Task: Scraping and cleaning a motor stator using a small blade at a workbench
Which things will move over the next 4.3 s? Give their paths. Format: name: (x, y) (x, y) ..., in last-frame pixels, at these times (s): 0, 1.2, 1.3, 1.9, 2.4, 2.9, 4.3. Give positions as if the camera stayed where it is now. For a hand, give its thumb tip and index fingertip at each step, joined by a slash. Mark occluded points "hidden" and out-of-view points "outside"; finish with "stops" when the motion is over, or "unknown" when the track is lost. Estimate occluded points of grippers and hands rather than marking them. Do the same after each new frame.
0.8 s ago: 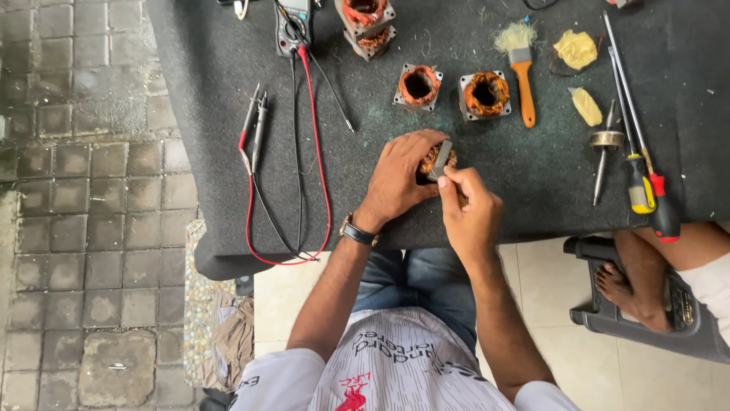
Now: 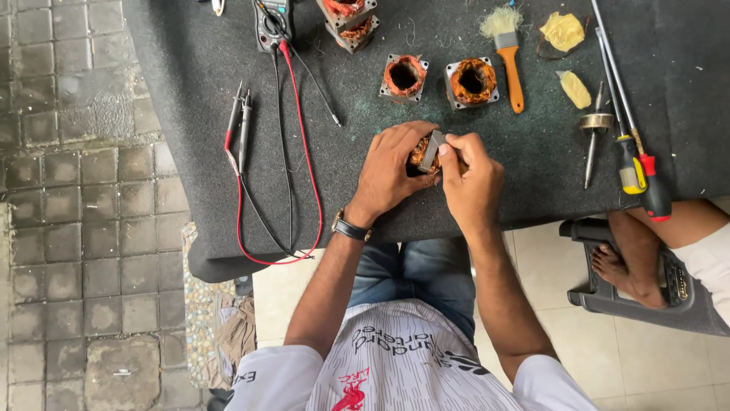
copper-wound motor stator: (430, 153) (426, 152) (427, 155) (427, 149) (429, 158) (428, 156) (445, 159)
long blade with taped handle: (439, 152) (433, 159) (437, 160) (433, 159) (464, 183) (475, 181) (477, 181)
right hand: (446, 146)/(448, 141) (437, 170)/(438, 165) (444, 156)/(445, 151) (437, 166)/(437, 160) (472, 180)/(471, 170) (477, 178)/(477, 167) (476, 184)/(486, 165)

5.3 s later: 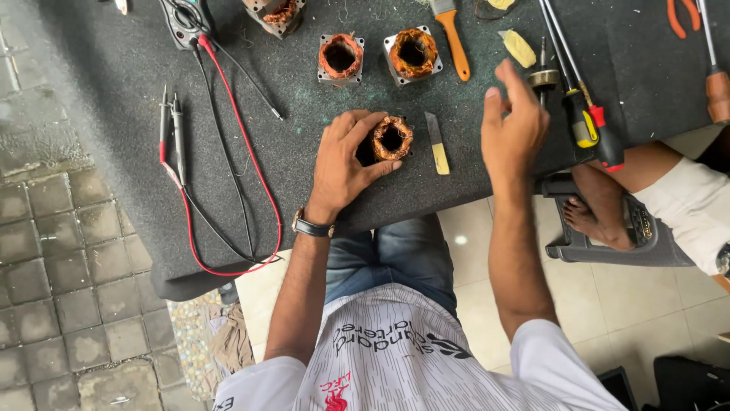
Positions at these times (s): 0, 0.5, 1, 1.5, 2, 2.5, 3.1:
short yellow tape-wrapped blade: (518, 48) (510, 57) (469, 126) (484, 132) (446, 165) (424, 160) (421, 164)
right hand: (494, 91)/(507, 59) (500, 74)/(509, 50) (473, 132)/(477, 112) (486, 131)/(491, 125) (438, 165)/(447, 151) (422, 157)/(426, 144) (419, 159)/(421, 151)

